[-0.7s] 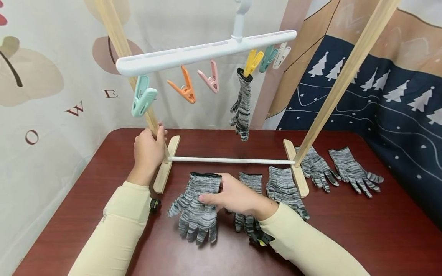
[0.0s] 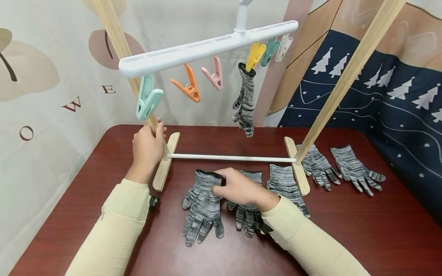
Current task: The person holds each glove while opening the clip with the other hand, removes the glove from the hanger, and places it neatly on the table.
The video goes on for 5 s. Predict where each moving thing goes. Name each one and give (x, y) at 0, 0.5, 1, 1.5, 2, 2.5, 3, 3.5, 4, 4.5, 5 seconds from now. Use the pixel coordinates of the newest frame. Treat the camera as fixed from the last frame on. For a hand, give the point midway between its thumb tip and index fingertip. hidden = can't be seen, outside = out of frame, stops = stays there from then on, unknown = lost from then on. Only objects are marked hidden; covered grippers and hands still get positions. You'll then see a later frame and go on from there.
gray striped knit glove: (204, 205) (203, 209) (201, 211) (198, 214) stops
gray striped knit glove: (245, 100) (245, 100) (245, 100) (245, 100) (245, 100) (245, 100) (240, 102) (241, 104) (242, 110) (249, 115) (249, 118)
yellow clip: (255, 56) (255, 56) (255, 56) (255, 56) (255, 56) (255, 56) (255, 56) (255, 56) (254, 64) (262, 72) (261, 74)
left hand: (155, 120) (155, 123) (156, 125) (156, 125) (153, 130) (152, 124) (152, 121) (152, 124) (153, 122) stops
right hand: (205, 189) (204, 190) (206, 187) (205, 185) (226, 151) (249, 109) (240, 95) (238, 102) (237, 111) (239, 118) (240, 121)

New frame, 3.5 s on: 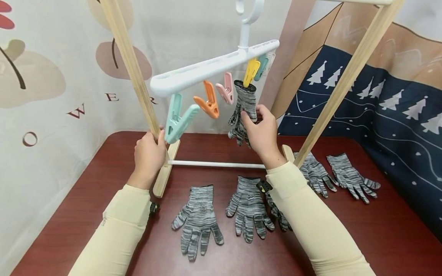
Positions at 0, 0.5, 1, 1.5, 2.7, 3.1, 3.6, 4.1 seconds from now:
gray striped knit glove: (243, 113) (244, 119) (249, 124) (251, 126) (254, 130) (256, 129) (258, 129) (260, 129)
white hanger with colored clips: (231, 61) (224, 56) (227, 52) (228, 53) (232, 56) stops
yellow clip: (251, 71) (254, 78) (261, 84) (261, 86) (265, 88) stops
left hand: (155, 131) (157, 129) (157, 128) (157, 128) (143, 121) (188, 116) (238, 89) (260, 78)
right hand: (238, 111) (238, 119) (239, 126) (240, 129) stops

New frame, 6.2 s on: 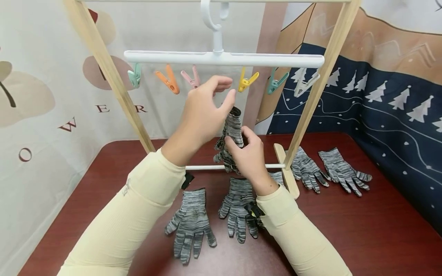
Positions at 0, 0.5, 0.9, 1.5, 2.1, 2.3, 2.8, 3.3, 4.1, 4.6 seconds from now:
gray striped knit glove: (231, 138) (230, 136) (229, 138) (226, 141) (234, 144) (244, 153) (281, 177) (307, 196) (324, 224) hidden
left hand: (226, 85) (145, 115) (122, 121) (144, 133) (144, 139) stops
right hand: (222, 137) (221, 136) (220, 137) (216, 139) (224, 139) (235, 147) (275, 165) (311, 197) (317, 215) unknown

